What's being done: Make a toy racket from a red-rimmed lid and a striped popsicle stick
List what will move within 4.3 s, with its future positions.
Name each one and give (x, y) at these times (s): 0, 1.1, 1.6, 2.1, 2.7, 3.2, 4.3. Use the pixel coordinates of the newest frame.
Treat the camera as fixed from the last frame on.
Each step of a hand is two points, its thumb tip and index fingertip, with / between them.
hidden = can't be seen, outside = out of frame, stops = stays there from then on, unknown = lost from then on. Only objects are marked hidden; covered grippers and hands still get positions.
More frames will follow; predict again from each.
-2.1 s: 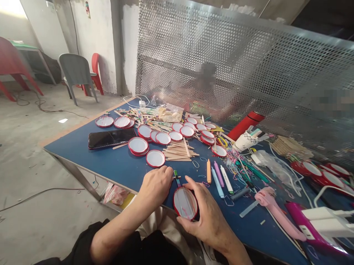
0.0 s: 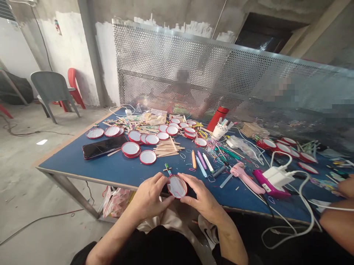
red-rimmed lid racket with striped stick: (177, 186) (177, 187) (178, 187) (189, 186) (179, 197) (170, 199) (169, 186)
left hand: (169, 194)/(170, 186) (163, 175)/(161, 182) (159, 174)/(158, 188) (153, 167)/(155, 168) (156, 180)/(163, 186) (168, 195)/(155, 189) (172, 179)/(161, 179)
right hand: (178, 196)/(176, 174) (171, 203)/(175, 171) (175, 196)/(178, 170) (194, 204)/(183, 163) (192, 211)/(157, 180) (182, 207)/(148, 178) (185, 155)/(182, 159)

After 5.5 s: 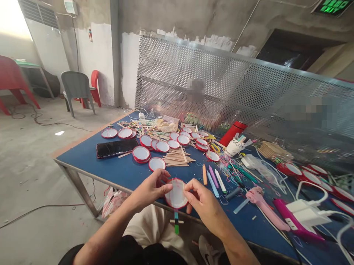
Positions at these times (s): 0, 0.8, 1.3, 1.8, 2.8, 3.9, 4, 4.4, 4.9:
red-rimmed lid racket with striped stick: (176, 194) (173, 208) (171, 207) (174, 204) (175, 198) (174, 195) (174, 196) (174, 194) (179, 197)
thin rubber band: (182, 188) (177, 183) (172, 187) (179, 192) (178, 202) (178, 195) (178, 196) (178, 192) (175, 184)
left hand: (176, 184)/(171, 179) (175, 192)/(173, 187) (175, 191)/(169, 190) (174, 190)/(170, 190) (173, 185)/(168, 186) (170, 185)/(168, 185) (170, 185)/(168, 185) (170, 183)/(167, 184) (176, 191)/(171, 186)
right hand: (182, 189)/(186, 196) (179, 183)/(180, 186) (170, 182)/(173, 186) (186, 193)/(184, 201) (195, 228)/(183, 219) (187, 199)/(185, 204) (187, 199)/(186, 204) (186, 193)/(188, 202) (180, 184)/(175, 188)

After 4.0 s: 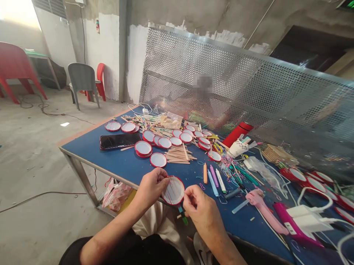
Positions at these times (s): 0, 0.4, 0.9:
thin rubber band: (177, 191) (177, 187) (175, 180)
left hand: (170, 179)/(168, 179) (170, 178)/(166, 178) (176, 185)/(171, 181)
right hand: (186, 194)/(184, 199) (186, 189)/(187, 197) (180, 180)/(175, 184)

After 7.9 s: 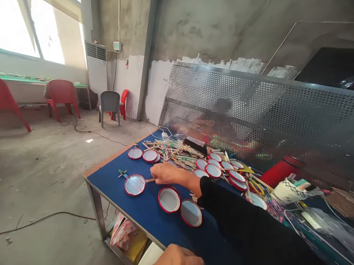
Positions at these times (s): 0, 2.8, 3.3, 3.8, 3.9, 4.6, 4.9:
red-rimmed white lid: hidden (182, 173) (170, 159) stops
plain wooden popsicle stick: hidden (217, 195) (217, 195) (217, 195) (217, 194) (217, 190) (223, 202)
right hand: (158, 179)/(154, 179) (185, 183)/(176, 165) (169, 166)/(168, 152) (201, 172)/(198, 173) (205, 186)/(202, 190) (212, 187)/(215, 187) (215, 199)/(220, 210)

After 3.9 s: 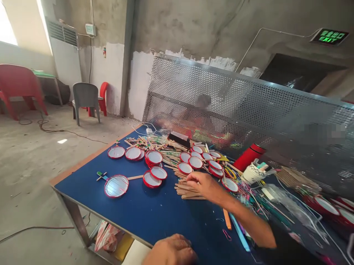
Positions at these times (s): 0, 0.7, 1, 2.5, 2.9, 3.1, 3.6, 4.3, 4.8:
plain wooden popsicle stick: (198, 186) (199, 181) (204, 192) (189, 202) (198, 217) (197, 211) (196, 211) (196, 212) (193, 214)
purple marker: (242, 213) (242, 213) (242, 213) (242, 213) (242, 213) (242, 213) (242, 213) (242, 213) (232, 213)
left hand: outside (191, 216)/(189, 228) (191, 211)/(185, 213) (190, 208)/(185, 210) (198, 223)/(186, 223) (198, 221)/(186, 209) unknown
right hand: (188, 179)/(185, 183) (194, 179)/(197, 179) (197, 190)/(202, 200) unknown

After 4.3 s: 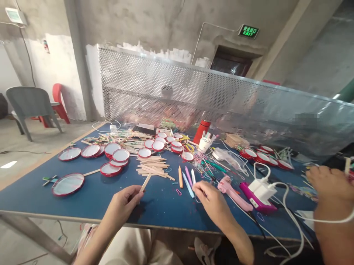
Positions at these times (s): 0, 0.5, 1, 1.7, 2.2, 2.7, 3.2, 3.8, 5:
plain wooden popsicle stick: (144, 185) (140, 187) (142, 200) stops
purple marker: (189, 177) (185, 179) (202, 178) (158, 204) (157, 202) (160, 202) stops
left hand: (144, 191)/(144, 195) (140, 190)/(139, 199) (143, 197)/(140, 202) (142, 198)/(137, 205) stops
right hand: (194, 185)/(193, 193) (188, 170)/(186, 174) (189, 171)/(187, 169) (150, 192)/(149, 188) (147, 191)/(146, 187) (150, 191)/(149, 188) stops

